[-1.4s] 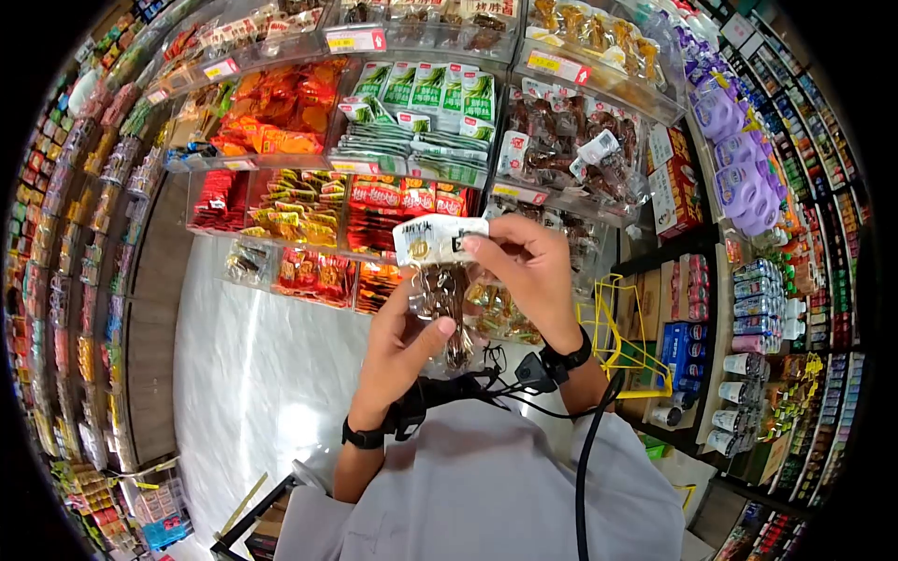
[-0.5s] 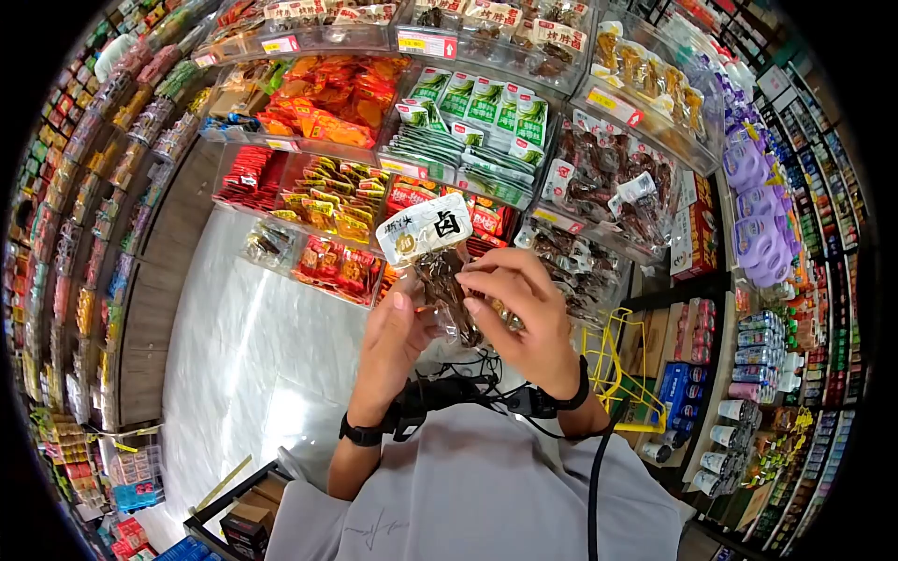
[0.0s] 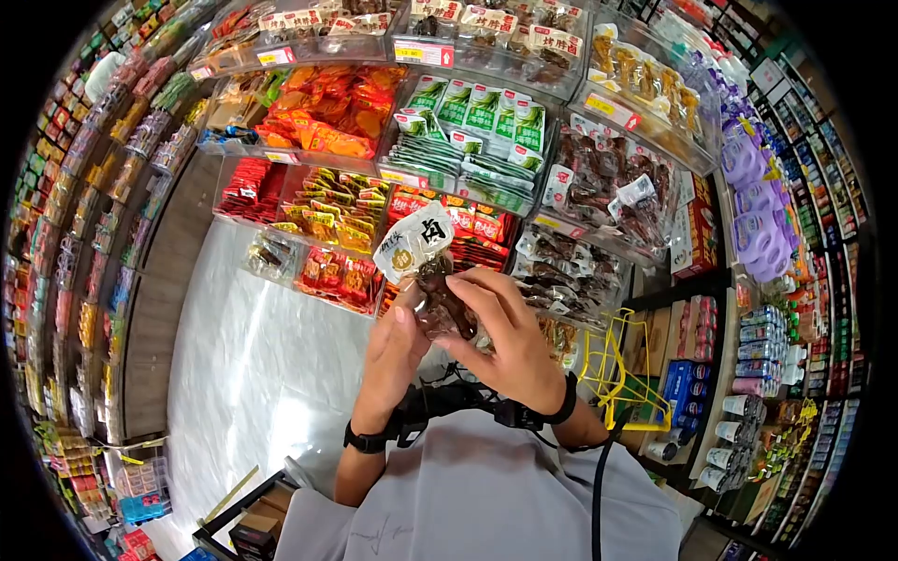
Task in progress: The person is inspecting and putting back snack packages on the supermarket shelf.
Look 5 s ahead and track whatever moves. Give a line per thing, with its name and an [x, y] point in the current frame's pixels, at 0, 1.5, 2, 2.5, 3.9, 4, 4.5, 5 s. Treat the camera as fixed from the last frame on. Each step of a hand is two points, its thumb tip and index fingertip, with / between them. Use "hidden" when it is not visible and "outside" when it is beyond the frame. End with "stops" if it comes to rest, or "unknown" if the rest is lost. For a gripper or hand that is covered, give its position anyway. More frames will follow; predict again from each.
dark braised leg pack with white label: [432, 275] [464, 301] [466, 302] [465, 302] [597, 282] [593, 281] hidden hidden
left hand: [397, 299]/[432, 262] [453, 338]/[444, 282] [451, 333]/[445, 277] [456, 328]/[443, 276] [565, 361]/[569, 345] [565, 360]/[570, 346] [567, 361]/[573, 350] [564, 346]/[572, 336]
right hand: [444, 336]/[454, 280] [500, 317]/[482, 282] [500, 321]/[486, 283] [488, 333]/[483, 281] [602, 299]/[607, 278] [600, 299]/[601, 278] [587, 305]/[593, 280] [611, 305]/[619, 285]

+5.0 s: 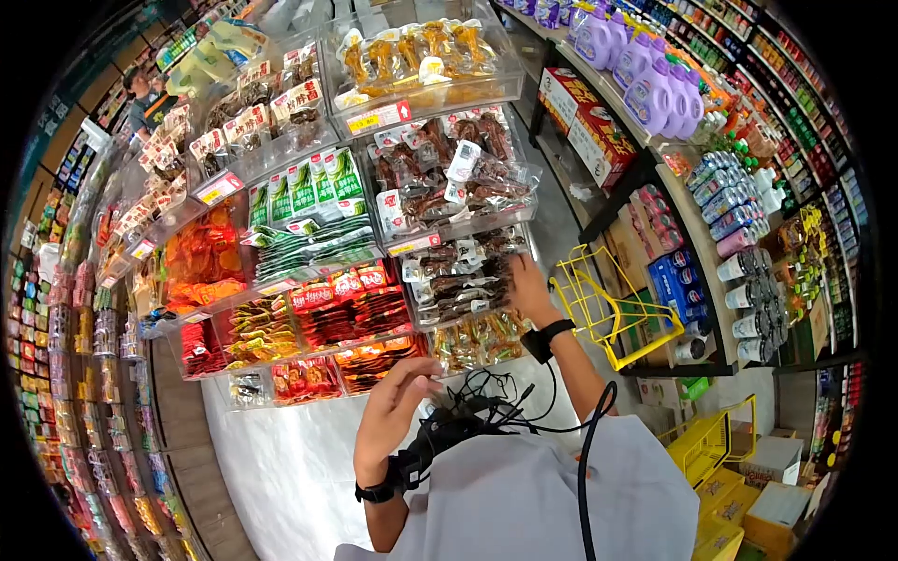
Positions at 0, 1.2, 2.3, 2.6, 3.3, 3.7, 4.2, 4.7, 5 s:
reddish-brown duck leg pack: [488, 171] [434, 187] [364, 373] [363, 365] [377, 383] [498, 216] [484, 169] [476, 191] [477, 189]
left hand: [424, 376]/[435, 359] [335, 371]/[348, 352] [308, 375]/[335, 383] [316, 377]/[341, 366] [367, 382]/[357, 392] [359, 374]/[354, 383] [340, 387]/[336, 395] [332, 384]/[333, 389] [307, 366]/[313, 371]
right hand: [518, 276]/[512, 254] [421, 218]/[441, 172] [358, 398]/[370, 347] [355, 397]/[364, 339] [376, 417]/[357, 347] [488, 245]/[507, 201] [498, 173]/[486, 136] [491, 188]/[476, 165] [426, 96]/[423, 88]

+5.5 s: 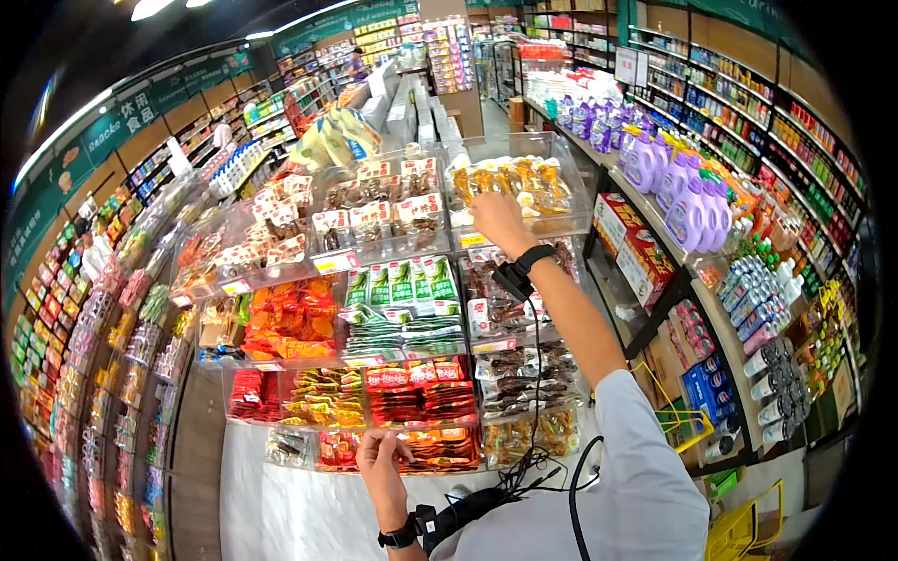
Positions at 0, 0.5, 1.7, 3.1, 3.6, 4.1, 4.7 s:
golden chicken leg pack: [476, 215] [420, 358] [435, 390] [591, 263] [556, 155] [525, 202] [495, 211]
left hand: [388, 431]/[393, 434] [415, 428]/[412, 405] [433, 443]/[428, 426] [448, 436]/[456, 433] [440, 440]/[450, 439] [416, 447]/[428, 446] [428, 433]/[436, 438]
right hand: [473, 211]/[482, 214] [431, 323]/[438, 328] [445, 407]/[428, 397] [600, 264]/[583, 246] [559, 175]/[565, 143] [542, 203]/[523, 195] [560, 217]/[554, 210]

